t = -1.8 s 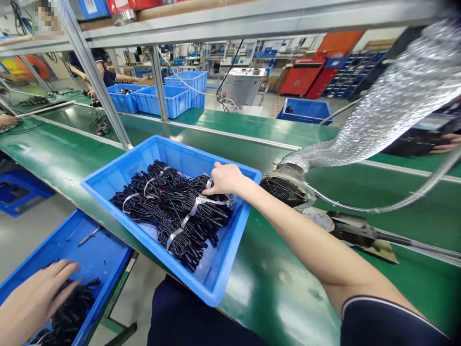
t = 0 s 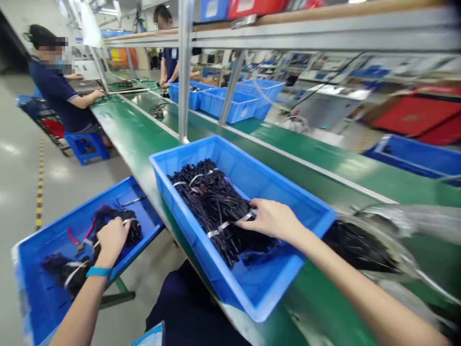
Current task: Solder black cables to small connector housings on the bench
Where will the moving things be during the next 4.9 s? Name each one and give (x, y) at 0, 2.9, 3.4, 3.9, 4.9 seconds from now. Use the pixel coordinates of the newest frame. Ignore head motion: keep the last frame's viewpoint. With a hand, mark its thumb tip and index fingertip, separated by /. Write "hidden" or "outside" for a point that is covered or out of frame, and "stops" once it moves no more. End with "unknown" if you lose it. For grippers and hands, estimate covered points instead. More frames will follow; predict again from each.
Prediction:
black cable bundle with white tie: (119, 229) (134, 222) stops
black cable bundle with white tie: hidden (63, 267) (95, 260) hidden hidden
left hand: (134, 220)/(126, 227) (88, 253)/(69, 260) unknown
right hand: (241, 219)/(254, 215) (211, 197)/(221, 196) (216, 186)/(221, 183) (229, 187)/(230, 181) (248, 158)/(249, 156)

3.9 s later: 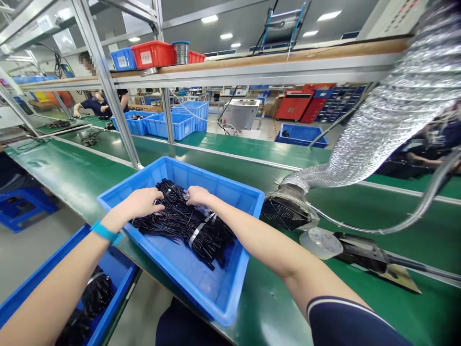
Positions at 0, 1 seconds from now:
left hand: (164, 205)/(162, 200) (182, 199)/(182, 197)
right hand: (188, 205)/(188, 199) (193, 176)/(194, 174)

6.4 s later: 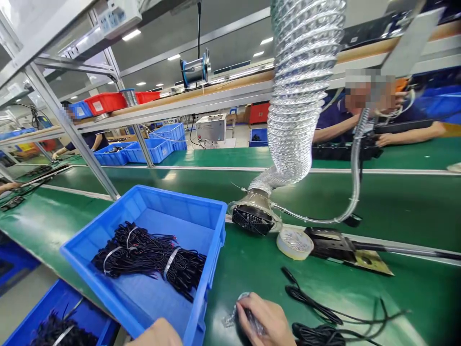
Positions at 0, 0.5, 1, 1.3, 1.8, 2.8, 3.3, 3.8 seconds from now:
black cable bundle with white tie: (135, 238) (135, 238) (141, 240) (140, 237) (143, 231) (148, 217) (64, 234) outside
crumpled clear plastic bag: (238, 313) (242, 319) (242, 314) (243, 312) (243, 305) (242, 306) (241, 316) (240, 325)

